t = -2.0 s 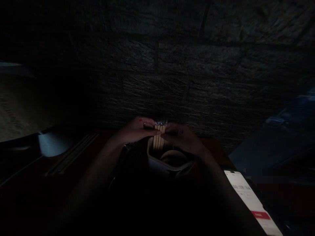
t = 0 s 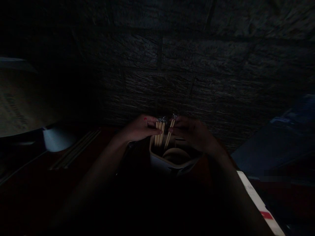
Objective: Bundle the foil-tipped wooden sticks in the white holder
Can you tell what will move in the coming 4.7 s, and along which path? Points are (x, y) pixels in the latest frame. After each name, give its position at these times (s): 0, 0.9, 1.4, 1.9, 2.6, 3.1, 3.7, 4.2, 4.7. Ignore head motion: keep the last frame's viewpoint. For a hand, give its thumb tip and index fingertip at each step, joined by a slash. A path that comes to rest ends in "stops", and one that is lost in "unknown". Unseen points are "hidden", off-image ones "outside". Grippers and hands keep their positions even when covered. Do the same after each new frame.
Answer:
right hand: (170, 130)/(169, 125) (165, 133)/(162, 132) (165, 133)/(164, 132) (164, 132)/(163, 131) (165, 132)/(163, 131) (164, 134)/(162, 129) (162, 134)/(160, 130) (162, 133)/(161, 132) (163, 134)/(161, 133)

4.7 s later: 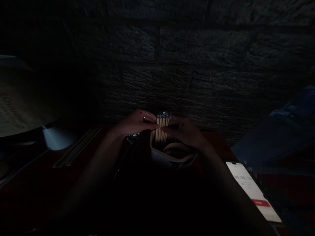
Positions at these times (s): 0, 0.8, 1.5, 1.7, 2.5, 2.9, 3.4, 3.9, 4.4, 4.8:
right hand: (163, 129)/(162, 128) (162, 128)/(160, 126) (164, 129)/(161, 124) (166, 127)/(163, 124) (172, 122)/(171, 116) (163, 126)/(165, 125) (164, 126)/(163, 125) stops

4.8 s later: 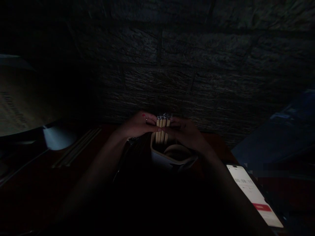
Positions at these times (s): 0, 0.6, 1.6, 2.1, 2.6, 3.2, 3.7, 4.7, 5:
right hand: (163, 128)/(161, 126) (165, 128)/(162, 123) (164, 132)/(163, 127) (166, 130)/(164, 127) (170, 132)/(167, 131) (168, 131)/(164, 128) (167, 130)/(165, 129) stops

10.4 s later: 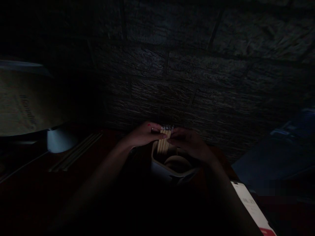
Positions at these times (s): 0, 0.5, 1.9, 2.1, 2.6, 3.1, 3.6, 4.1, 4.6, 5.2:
left hand: (168, 138)/(168, 137) (168, 138)/(169, 138) (168, 139)/(168, 137) (167, 138)/(168, 137) (167, 139)/(166, 140) (168, 139)/(165, 141) (168, 140)/(167, 140) (167, 142)/(169, 135) (163, 138)/(164, 131) (164, 139)/(162, 135)
right hand: (169, 141)/(168, 137) (169, 141)/(168, 137) (170, 143)/(167, 138) (170, 143)/(167, 139) (170, 144)/(167, 141) (169, 144)/(167, 140) (170, 144)/(167, 140) (169, 144)/(167, 141) (169, 145)/(166, 135) (165, 142)/(163, 130)

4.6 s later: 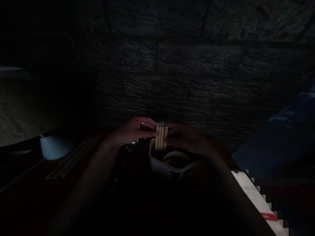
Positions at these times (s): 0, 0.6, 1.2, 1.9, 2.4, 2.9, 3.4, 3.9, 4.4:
right hand: (166, 141)/(162, 132) (161, 139)/(159, 127) (164, 138)/(161, 129) (164, 137)/(159, 127) (163, 137)/(158, 127) (164, 137)/(160, 128) (163, 135)/(160, 128) (161, 134)/(157, 129) (164, 136)/(159, 130)

